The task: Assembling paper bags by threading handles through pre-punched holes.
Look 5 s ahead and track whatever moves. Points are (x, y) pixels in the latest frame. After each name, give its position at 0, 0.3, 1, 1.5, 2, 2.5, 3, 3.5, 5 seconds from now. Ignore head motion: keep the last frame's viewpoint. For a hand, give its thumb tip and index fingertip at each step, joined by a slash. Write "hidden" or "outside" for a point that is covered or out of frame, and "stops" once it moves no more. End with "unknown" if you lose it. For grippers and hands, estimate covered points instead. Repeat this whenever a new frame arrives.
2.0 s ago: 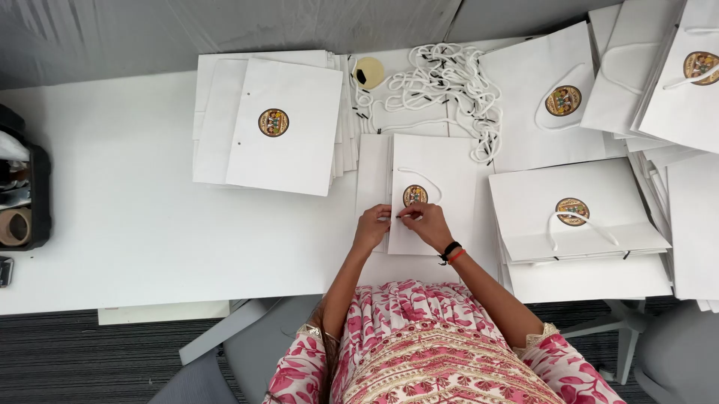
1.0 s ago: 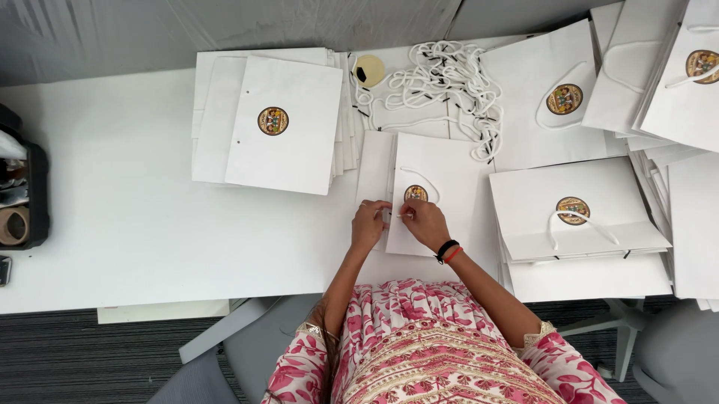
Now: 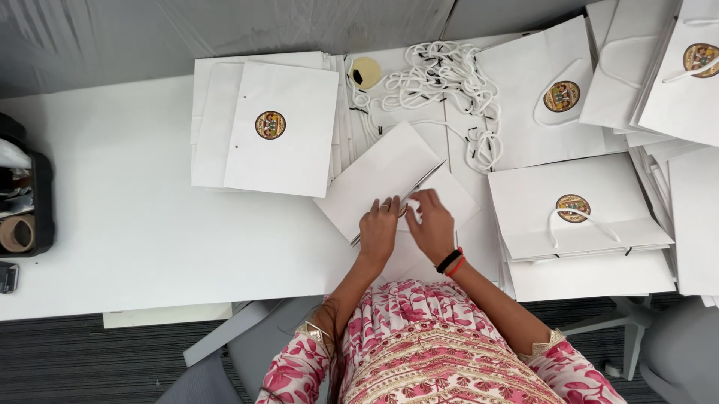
white paper bag with round logo: (395, 202) (402, 210) (403, 212) (405, 212) (406, 212) (403, 211) (401, 211) (401, 205) (390, 217)
white cord handle: (422, 221) (422, 247) stops
white cord handle: hidden hidden hidden hidden (473, 145) (454, 159) (450, 164) (462, 176) (458, 197)
left hand: (392, 215)/(393, 196) (393, 227)/(399, 202) (395, 233)/(404, 213) (409, 218)/(417, 198) (406, 217)/(413, 201) (402, 212)/(408, 195) (409, 216)/(414, 202) (410, 201)/(416, 201) (410, 231)/(404, 228)
right hand: (407, 209)/(411, 199) (415, 203)/(424, 187) (427, 209)/(430, 203) (432, 200)/(429, 196) (463, 157)/(462, 139) (435, 173)/(432, 167) (425, 187)/(423, 190) (438, 199)/(430, 202) (412, 223)/(410, 213)

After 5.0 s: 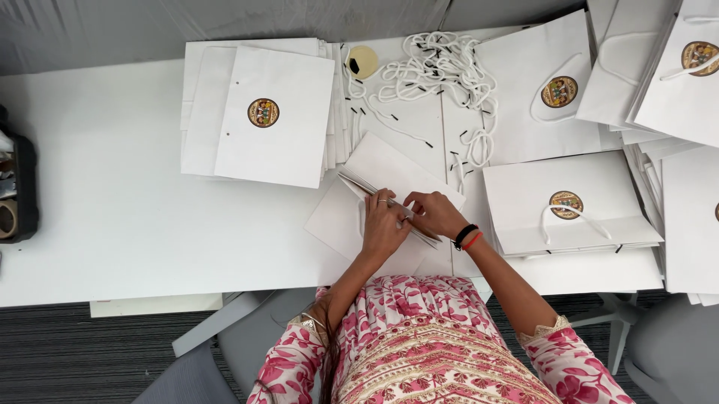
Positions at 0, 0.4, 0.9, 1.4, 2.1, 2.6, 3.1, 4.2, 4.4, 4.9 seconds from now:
white cord handle: (456, 191) (457, 193) (458, 190) (454, 201) (420, 186) (406, 186) (400, 194) (399, 189) (682, 161) (682, 161)
left hand: (407, 224)/(401, 221) (388, 204)/(380, 206) (384, 208)/(375, 202) (367, 195)/(365, 192) (365, 196)/(364, 194) (365, 198)/(364, 194) (370, 199)/(368, 192) (381, 202)/(371, 191) (393, 219)/(382, 197) (391, 210)/(370, 187)
right hand: (409, 216)/(407, 206) (411, 219)/(407, 211) (431, 222)/(420, 219) (468, 186)/(456, 175) (434, 179)/(422, 162) (389, 187)/(389, 181) (381, 183)/(379, 187) (403, 183)/(397, 184) (417, 180)/(422, 164) (436, 207)/(432, 185)

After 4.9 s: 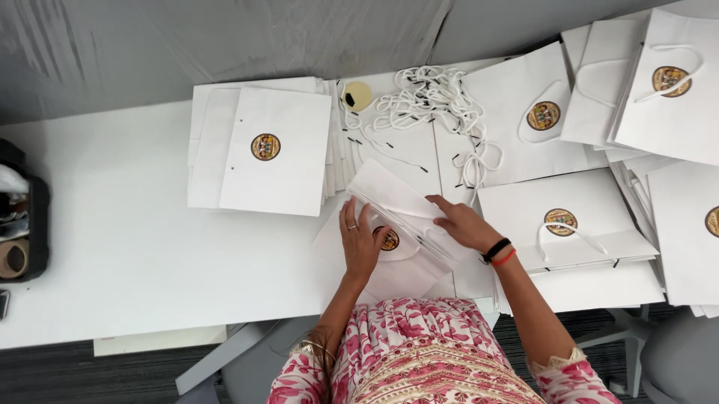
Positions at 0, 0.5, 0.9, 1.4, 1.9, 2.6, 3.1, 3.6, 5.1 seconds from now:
white paper bag with round logo: (393, 230) (506, 176) (708, 113) (708, 113) (708, 113) (708, 113) (708, 113) (708, 113) hidden
stack of white paper bags with handles: (570, 240) (570, 240) (570, 240) (570, 240) (563, 234) (551, 232) (563, 239) (612, 218) outside
left hand: (389, 226)/(367, 205) (371, 238)/(355, 215) (368, 238)/(353, 215) (385, 236)/(367, 214) (496, 244)/(471, 237) (491, 248)/(456, 236) (479, 223)/(466, 229) (503, 222)/(477, 205) (629, 50)/(567, 47)
right hand: (433, 221)/(428, 199) (552, 211)/(563, 190) (640, 199)/(654, 203) (531, 234)/(540, 225) (591, 266)/(580, 293) (569, 265)/(557, 267) (561, 276)/(553, 271) (560, 291)/(558, 277) (661, 115)/(670, 145)

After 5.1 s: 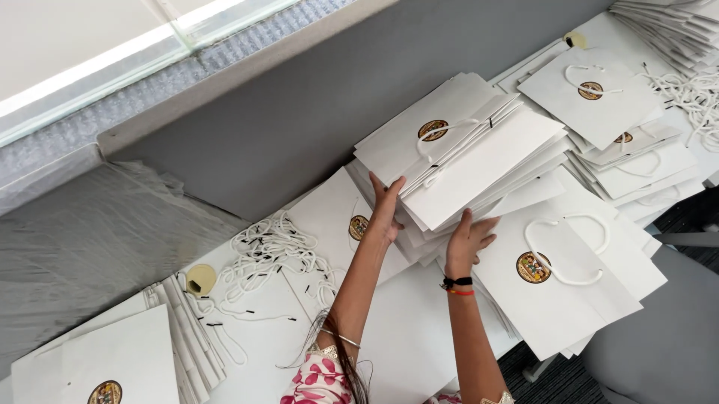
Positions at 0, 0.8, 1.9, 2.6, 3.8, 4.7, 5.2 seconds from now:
small bunch of white paper bags with handles: (337, 230) (337, 230) (350, 245) (371, 214) (340, 251) (455, 220) (429, 131)
left hand: (404, 177)/(369, 175) (338, 287)/(336, 275) (322, 272)/(306, 263) (345, 246)/(335, 236) (301, 307)/(300, 299) (325, 311)/(339, 303) (338, 348)/(348, 342)
right hand: (466, 210)/(497, 219) (401, 296)/(413, 283) (391, 288)/(390, 281) (414, 260)/(416, 255) (378, 317)/(394, 281) (521, 288)/(531, 260) (529, 234)/(592, 213)

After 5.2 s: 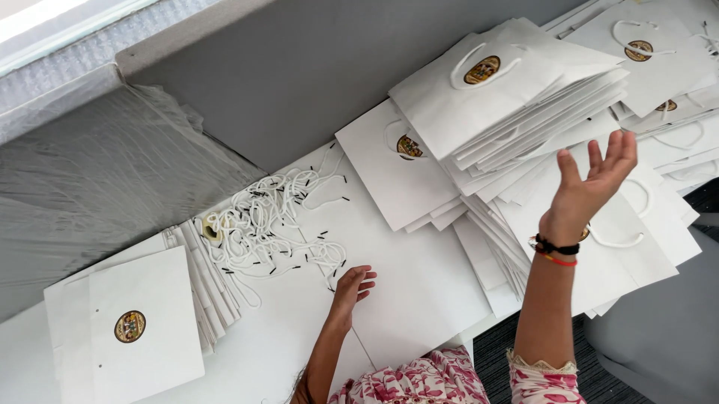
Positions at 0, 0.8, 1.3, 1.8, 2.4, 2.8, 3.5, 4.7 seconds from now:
white paper bag with round logo: (130, 328) (130, 328) (130, 328) (130, 328) (140, 346) (225, 343) (284, 367) (307, 344)
white cord handle: hidden hidden hidden hidden (323, 278) (310, 271) (329, 287) (321, 294)
left hand: (363, 271)/(372, 269) (383, 298)/(391, 294) (359, 312)/(369, 306) (276, 343)/(283, 332) (193, 374)/(186, 374) (219, 400)/(209, 385) (290, 338)/(290, 326) (310, 309)/(314, 303)
right hand: (560, 156)/(625, 133) (680, 348)/(645, 329) (639, 288)/(600, 265) (523, 290)/(495, 278) (321, 312)/(316, 308) (328, 292)/(322, 288) (312, 319)/(305, 316) (307, 330)/(306, 325)

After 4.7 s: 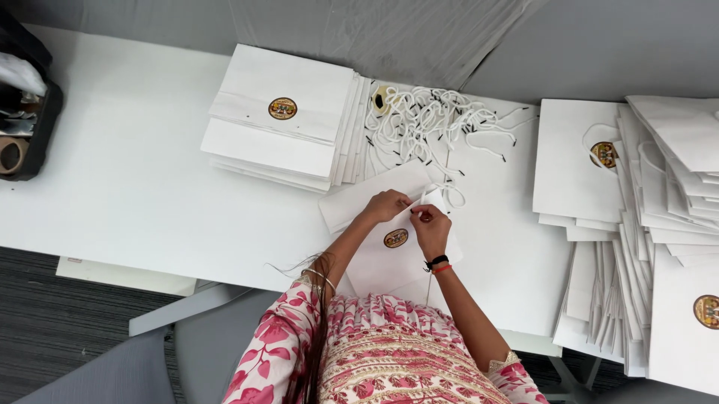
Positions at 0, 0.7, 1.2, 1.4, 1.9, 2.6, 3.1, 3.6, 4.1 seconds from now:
white paper bag with round logo: (388, 230) (399, 227) (399, 226) (398, 216) (406, 213) (405, 211) (406, 207) (407, 213) (414, 211)
white cord handle: (452, 196) (453, 192) (443, 191) (420, 207) (412, 210) (409, 207) (410, 204) (411, 207) (417, 211)
left hand: (407, 207)/(410, 206) (402, 194)/(398, 197) (378, 223)/(371, 219) (375, 217)/(367, 216) (368, 214)/(372, 216) (373, 220)/(379, 217) (366, 218)/(378, 212) (371, 216)/(374, 217) (391, 239)/(381, 208)
right hand: (414, 216)/(415, 211) (423, 196)/(419, 193) (440, 192)/(435, 185) (424, 212)/(421, 196) (416, 240)/(411, 226) (395, 228)/(387, 220) (387, 219)/(384, 217) (381, 222)/(385, 220) (406, 226)/(405, 223)

